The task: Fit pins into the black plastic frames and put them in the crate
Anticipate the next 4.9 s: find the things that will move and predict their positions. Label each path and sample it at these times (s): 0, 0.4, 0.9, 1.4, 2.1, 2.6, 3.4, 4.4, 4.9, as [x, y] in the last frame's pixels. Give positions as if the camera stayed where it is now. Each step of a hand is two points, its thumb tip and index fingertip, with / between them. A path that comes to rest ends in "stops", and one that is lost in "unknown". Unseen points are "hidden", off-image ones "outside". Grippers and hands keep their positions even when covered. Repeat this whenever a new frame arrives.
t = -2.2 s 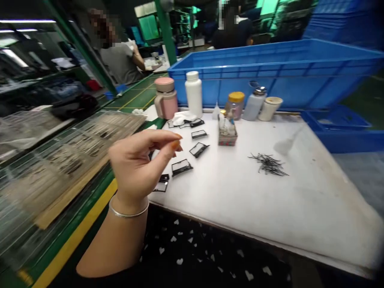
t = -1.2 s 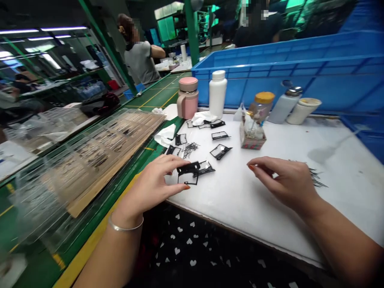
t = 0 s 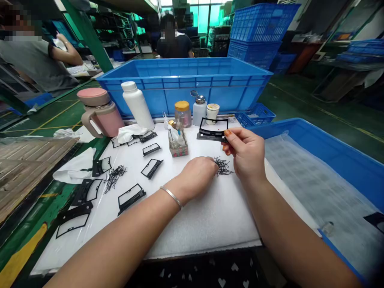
black plastic frame: [213, 130] [199, 141] [181, 154] [177, 159] [180, 160] [177, 160] [177, 161] [179, 162] [185, 160]
thin black pin: hidden [201, 165] [182, 162] hidden hidden hidden hidden hidden hidden
left hand: [211, 171]/[212, 179] [194, 170]/[200, 174] [178, 163]/[182, 162] [178, 163]/[181, 164] [178, 164]/[181, 165] [176, 161]/[170, 146] [175, 161]/[171, 150] [177, 161]/[172, 151] [127, 153]/[129, 150]
right hand: [225, 131]/[224, 134] [208, 140]/[208, 145] [187, 160]/[187, 157] [182, 165]/[183, 163] [182, 166]/[185, 167] [184, 164]/[189, 168] [187, 164]/[185, 164] [188, 165]/[187, 162] [191, 160]/[195, 157]

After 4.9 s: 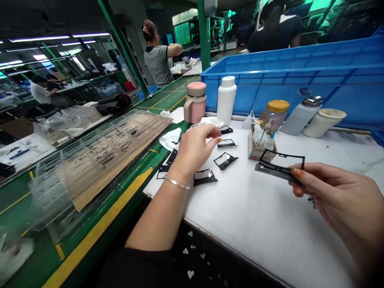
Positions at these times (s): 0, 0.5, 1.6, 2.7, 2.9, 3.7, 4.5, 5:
black plastic frame: [280, 167] [278, 168] [281, 167] [285, 170] [287, 172] [288, 173] [285, 171] [285, 171]
left hand: [219, 139]/[221, 138] [185, 148]/[190, 149] [269, 168]/[270, 168] [271, 169]/[269, 172] [275, 171]/[273, 175] [274, 173]/[275, 172] [275, 173]/[271, 171] [272, 170]/[273, 170]
right hand: [292, 171]/[290, 169] [290, 173]/[289, 171] [289, 167]/[279, 166] [284, 175]/[282, 173] [280, 178]/[283, 176] [282, 182]/[285, 179] [280, 178]/[281, 176] [280, 177]/[280, 175]

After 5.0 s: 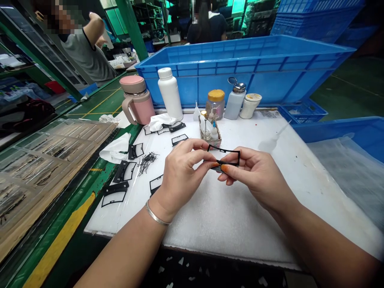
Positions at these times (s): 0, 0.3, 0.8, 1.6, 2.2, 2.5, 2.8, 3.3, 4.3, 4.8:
left hand: [214, 160]/[215, 160] [213, 159]/[213, 159] [206, 154]/[206, 154] [213, 162]/[213, 163] [213, 165]/[213, 165] [209, 164]/[211, 165] [212, 162]/[213, 165] [215, 161]/[207, 153] [217, 160]/[212, 160] [216, 158]/[212, 158]

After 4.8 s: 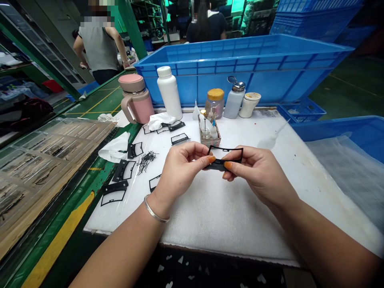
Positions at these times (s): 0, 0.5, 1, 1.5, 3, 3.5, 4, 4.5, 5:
left hand: [216, 157]/[211, 156] [216, 155]/[211, 154] [220, 160]/[216, 147] [223, 162]/[215, 151] [222, 162]/[211, 154] [223, 164]/[215, 155] [222, 165]/[214, 156] [219, 163]/[212, 150] [219, 156]/[219, 146]
right hand: [222, 163]/[222, 162] [224, 161]/[221, 158] [229, 161]/[219, 156] [229, 165]/[216, 155] [224, 163]/[219, 160] [229, 156]/[218, 155] [230, 160]/[218, 155] [239, 148]/[227, 136] [236, 155]/[235, 156]

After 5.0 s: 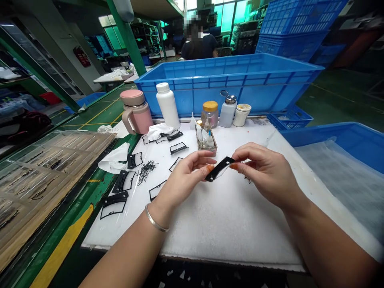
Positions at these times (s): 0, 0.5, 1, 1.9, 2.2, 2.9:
black plastic frame: [219, 168] [218, 171] [217, 165] [220, 169] [220, 166] [212, 156]
translucent needle-tip glue bottle: [261, 149] [261, 149] [261, 149] [261, 149] [267, 143] [274, 133]
left hand: [216, 164]/[216, 155] [220, 172]/[215, 164] [218, 170]/[214, 159] [221, 175]/[222, 175] [218, 171]/[220, 173] [211, 162]/[213, 163]
right hand: [232, 163]/[231, 163] [229, 161]/[227, 156] [228, 160]/[231, 173] [228, 161]/[232, 172] [240, 152]/[241, 159] [266, 136]/[265, 130]

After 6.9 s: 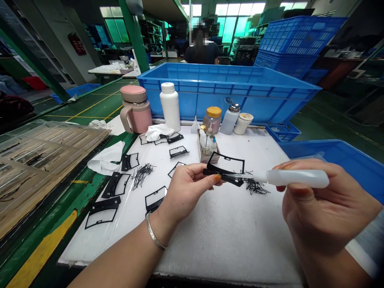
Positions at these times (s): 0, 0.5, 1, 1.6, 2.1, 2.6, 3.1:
black plastic frame: [225, 169] [225, 169] [224, 168] [202, 150] [191, 143] [194, 145] [211, 158]
translucent needle-tip glue bottle: hidden hidden [301, 175] [261, 157] [254, 156] hidden hidden
thin pointed stick: hidden hidden hidden hidden hidden [210, 133] [229, 156]
left hand: [222, 176]/[224, 178] [223, 176]/[224, 178] [222, 175]/[223, 176] [201, 159]/[204, 159] [189, 151]/[193, 150] [194, 153]/[196, 152] [211, 165]/[213, 166]

